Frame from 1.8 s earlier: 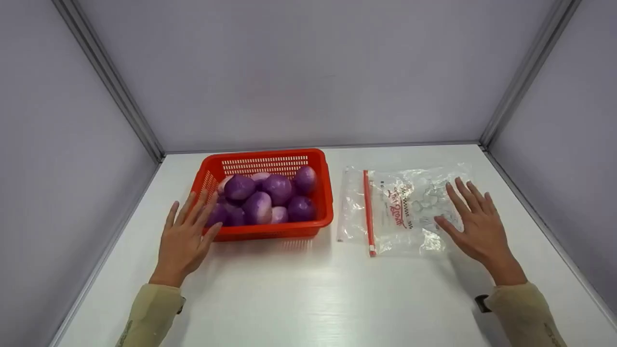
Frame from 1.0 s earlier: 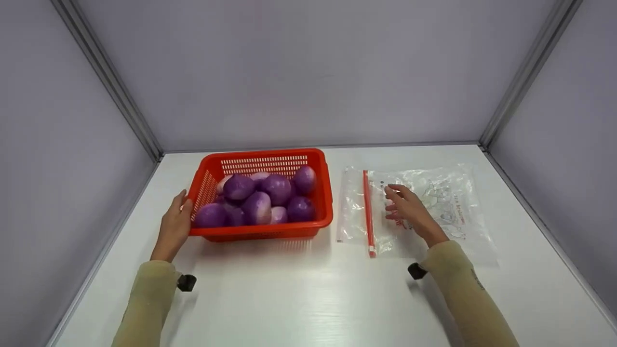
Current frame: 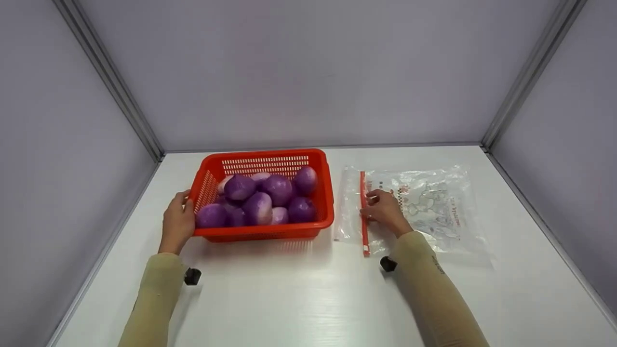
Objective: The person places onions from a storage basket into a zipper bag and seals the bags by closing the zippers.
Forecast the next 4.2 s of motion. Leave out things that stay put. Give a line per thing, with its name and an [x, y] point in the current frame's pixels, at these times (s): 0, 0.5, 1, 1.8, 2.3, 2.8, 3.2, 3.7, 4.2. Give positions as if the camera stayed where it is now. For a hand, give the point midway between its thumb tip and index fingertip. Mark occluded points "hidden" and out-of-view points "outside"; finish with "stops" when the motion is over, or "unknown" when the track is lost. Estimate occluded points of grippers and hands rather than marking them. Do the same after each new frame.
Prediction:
clear zipper bag with red seal: [420, 211] [419, 211] [420, 211] [419, 208] [416, 205] [414, 200] [412, 197] [413, 197] [408, 197]
left hand: [193, 193] [194, 193] [194, 194] [194, 194] [194, 194] [193, 194] [193, 193] [198, 181] [329, 180]
right hand: [364, 203] [367, 204] [367, 206] [371, 194] [373, 186] [377, 179] stops

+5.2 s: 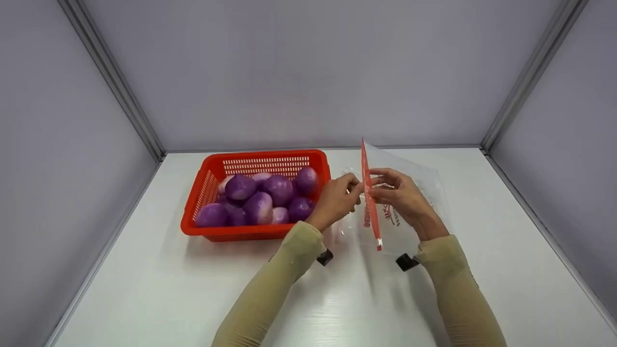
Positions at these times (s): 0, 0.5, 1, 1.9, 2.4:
left hand: [364, 187] [361, 190] [334, 187] [353, 191] [336, 182]
right hand: [368, 179] [373, 181] [415, 182] [393, 182] [391, 181]

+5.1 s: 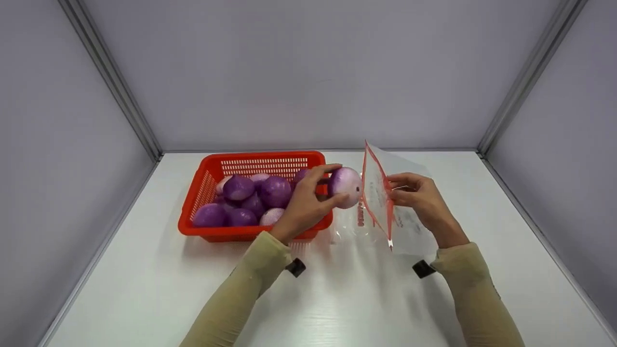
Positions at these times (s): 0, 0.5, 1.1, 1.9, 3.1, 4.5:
purple and white onion: [344, 187] [365, 188] [362, 189] [366, 197] [367, 202] [367, 202]
left hand: [346, 180] [366, 181] [364, 183] [360, 188] [240, 179] [249, 182]

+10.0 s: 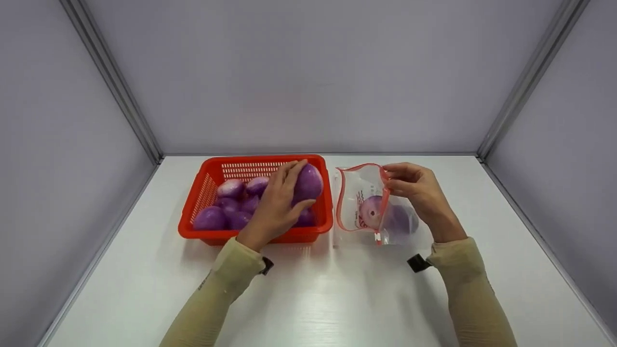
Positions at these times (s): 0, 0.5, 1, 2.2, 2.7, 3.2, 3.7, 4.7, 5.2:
purple onion: [307, 183] [329, 187] [348, 198] [351, 205] [359, 211] stops
left hand: [312, 179] [335, 184] [354, 196] [355, 203] [354, 209] [324, 199] [307, 201] [310, 209] [309, 211]

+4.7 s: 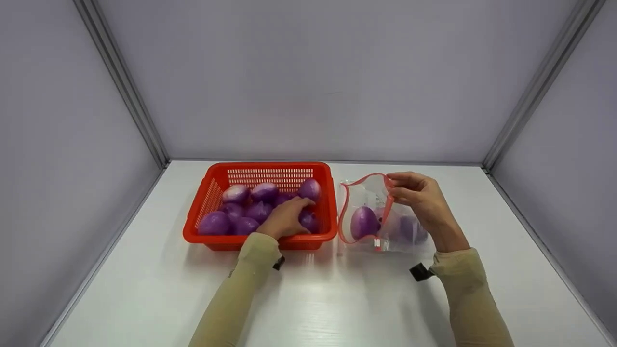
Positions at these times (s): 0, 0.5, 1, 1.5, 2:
purple onion: [308, 221] [308, 221] [309, 220] [310, 211] [316, 199]
left hand: [314, 217] [314, 219] [314, 216] [316, 206] [321, 198]

